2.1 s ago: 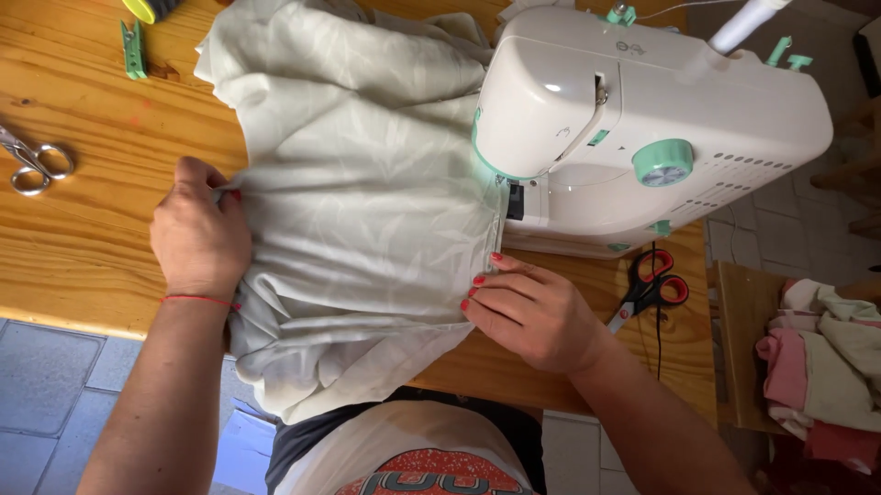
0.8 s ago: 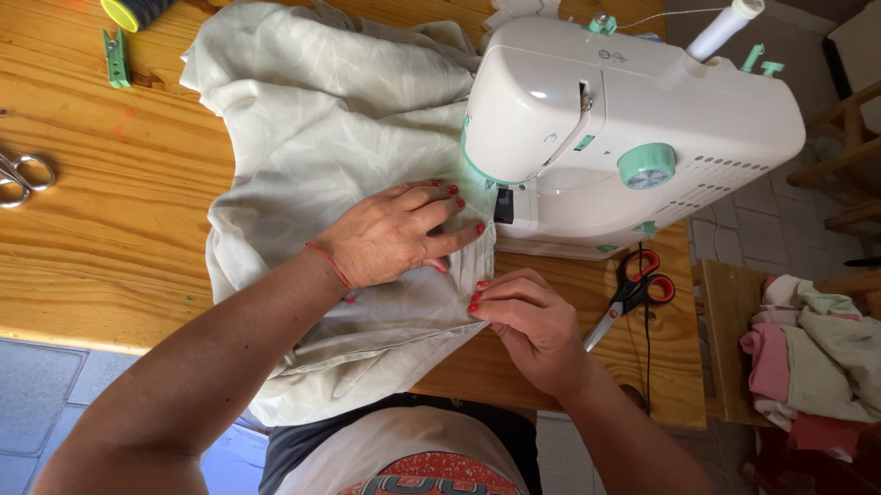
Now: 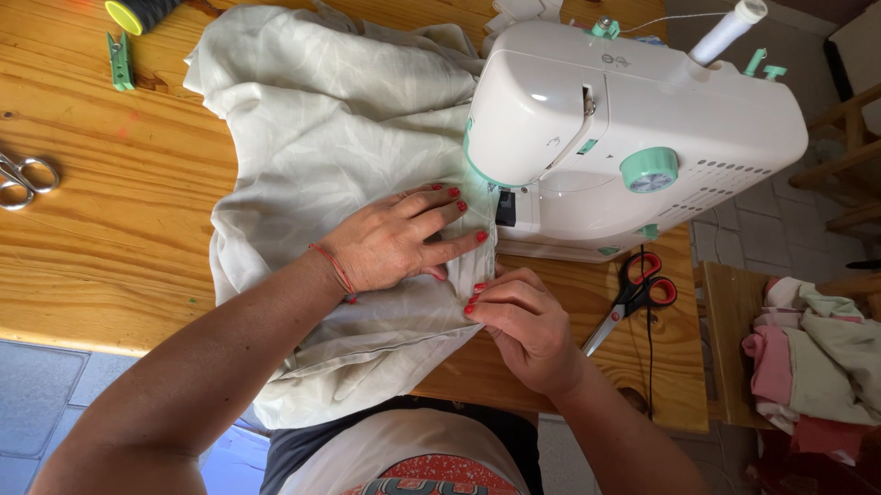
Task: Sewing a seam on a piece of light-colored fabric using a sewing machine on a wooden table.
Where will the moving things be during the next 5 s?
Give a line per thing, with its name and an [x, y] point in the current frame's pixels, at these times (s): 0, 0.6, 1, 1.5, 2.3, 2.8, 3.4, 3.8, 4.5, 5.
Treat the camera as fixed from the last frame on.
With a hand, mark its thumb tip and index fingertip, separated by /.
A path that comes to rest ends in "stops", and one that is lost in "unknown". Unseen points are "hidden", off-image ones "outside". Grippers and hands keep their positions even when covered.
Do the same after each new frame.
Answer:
left hand: [450, 282]/[480, 236] [449, 278]/[475, 235] [451, 280]/[479, 236] [453, 283]/[480, 239] [461, 280]/[488, 221] [463, 162]/[478, 158] [475, 137]/[476, 138] [464, 146]/[467, 146] [469, 156]/[466, 146] [465, 141]/[464, 140]
right hand: [482, 318]/[467, 315] [479, 316]/[464, 314] [472, 312]/[460, 309] [469, 313]/[458, 312] [467, 312]/[474, 319] [462, 307]/[470, 314] [482, 293]/[474, 311] [481, 297]/[474, 312] [482, 289]/[479, 310] [484, 280]/[481, 302]

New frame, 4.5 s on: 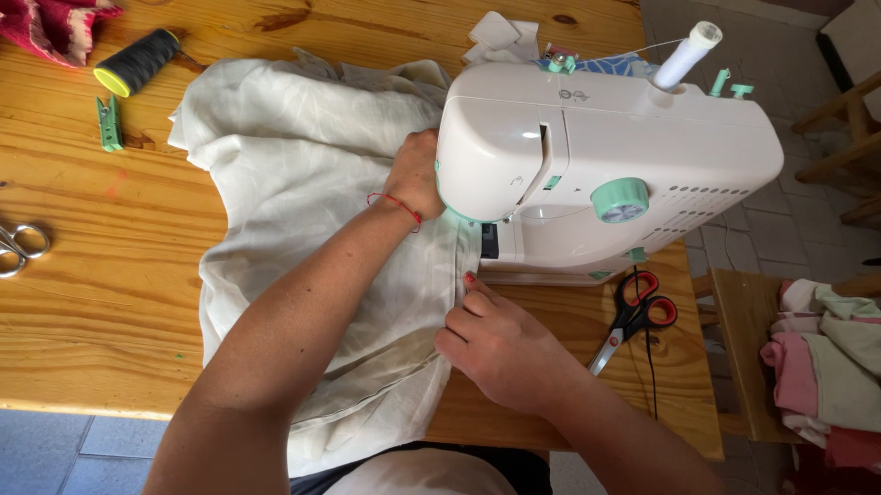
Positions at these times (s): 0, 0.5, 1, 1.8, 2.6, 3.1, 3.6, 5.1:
pale patterned fabric: [324, 234] [325, 231] [326, 227] [327, 223] [328, 218] [328, 215] [331, 213] [337, 244]
left hand: [450, 187]/[446, 178] [445, 172]/[443, 172] [458, 159]/[453, 163] [460, 139]/[463, 149] [458, 138]/[457, 150] [463, 134]/[463, 140] [465, 129]/[466, 131] [416, 337]/[414, 333]
right hand: [463, 326]/[462, 348] [465, 317]/[464, 340] [448, 328]/[455, 325] [449, 314]/[457, 314] [460, 296]/[460, 300] [460, 285]/[461, 294] [465, 287]/[455, 292] [450, 301]/[451, 301]

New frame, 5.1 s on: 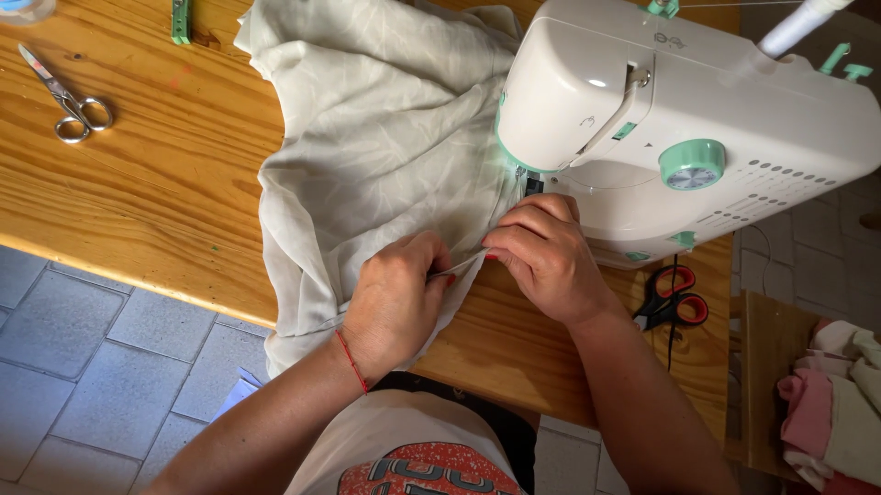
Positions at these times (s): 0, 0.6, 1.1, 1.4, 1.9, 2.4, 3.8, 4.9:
left hand: [441, 277]/[440, 272] [438, 295]/[452, 298] [444, 309]/[441, 310] [463, 320]/[438, 318] [447, 320]/[437, 314] [445, 314]/[459, 314] [483, 256]/[504, 215] [510, 111]/[535, 101]
right hand: [484, 244]/[485, 245] [484, 248]/[487, 246] [482, 249]/[487, 247] [482, 249]/[488, 248] [483, 249]/[489, 253] [490, 255]/[484, 277] [495, 288]/[485, 289] [473, 276]/[480, 283]

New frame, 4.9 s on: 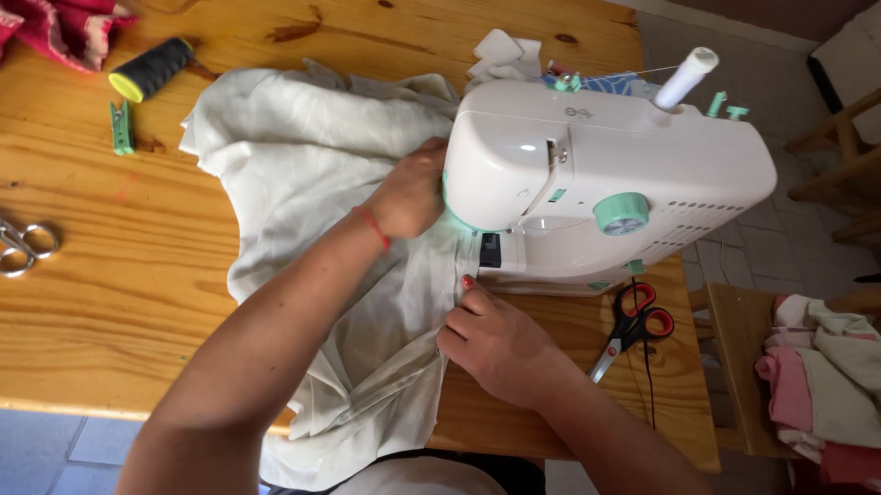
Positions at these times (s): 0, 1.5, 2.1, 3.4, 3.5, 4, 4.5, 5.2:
pale patterned fabric: [333, 234] [345, 228] [347, 226] [346, 219] [346, 217] [345, 214] [348, 217] [349, 259]
left hand: [452, 171]/[473, 159] [467, 188]/[449, 184] [463, 185]/[450, 181] [465, 164]/[460, 165] [464, 162]/[460, 164] [464, 153]/[462, 157] [466, 142]/[463, 148] [275, 361]/[215, 335]
right hand: [445, 333]/[454, 337] [470, 318]/[470, 338] [475, 311]/[474, 331] [466, 299]/[466, 302] [467, 297]/[465, 302] [469, 295]/[461, 299] [468, 291]/[456, 290] [465, 294]/[459, 289]

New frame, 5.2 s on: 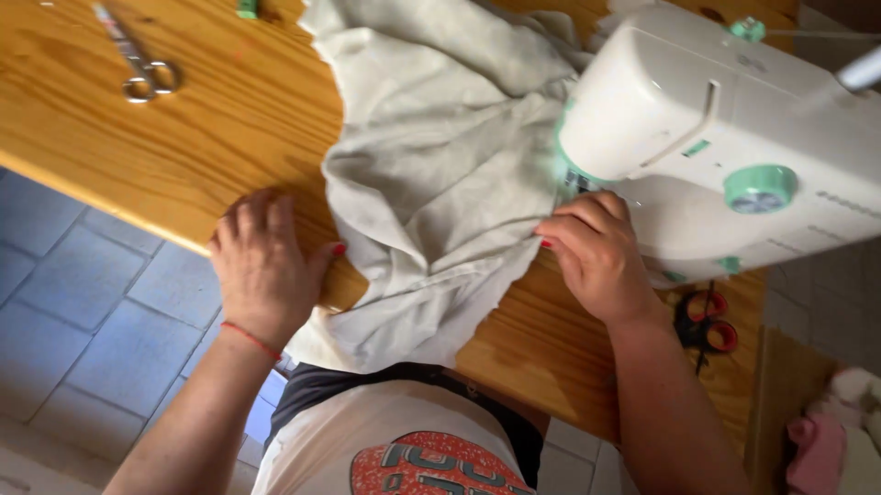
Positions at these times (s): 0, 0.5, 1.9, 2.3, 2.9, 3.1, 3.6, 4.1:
pale patterned fabric: [440, 172] [410, 169] [381, 169] [394, 179] [400, 158] stops
left hand: [342, 251]/[297, 208] [238, 142]/[245, 148] [111, 251]/[119, 256] outside [494, 257]/[500, 257] [480, 256]/[485, 253] [521, 245]/[526, 241] [514, 259]/[511, 253]

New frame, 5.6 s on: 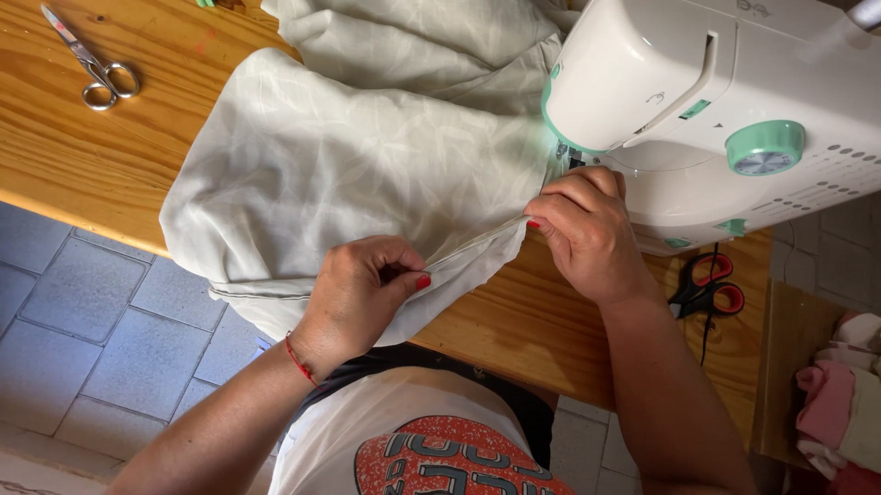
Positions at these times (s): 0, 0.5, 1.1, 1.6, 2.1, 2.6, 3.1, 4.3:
left hand: [419, 274]/[423, 272] [423, 269]/[420, 266] [435, 259]/[433, 264] [469, 244]/[463, 231] [507, 224]/[511, 224] [469, 248]/[477, 241] [438, 281]/[451, 276] [401, 283]/[413, 280]

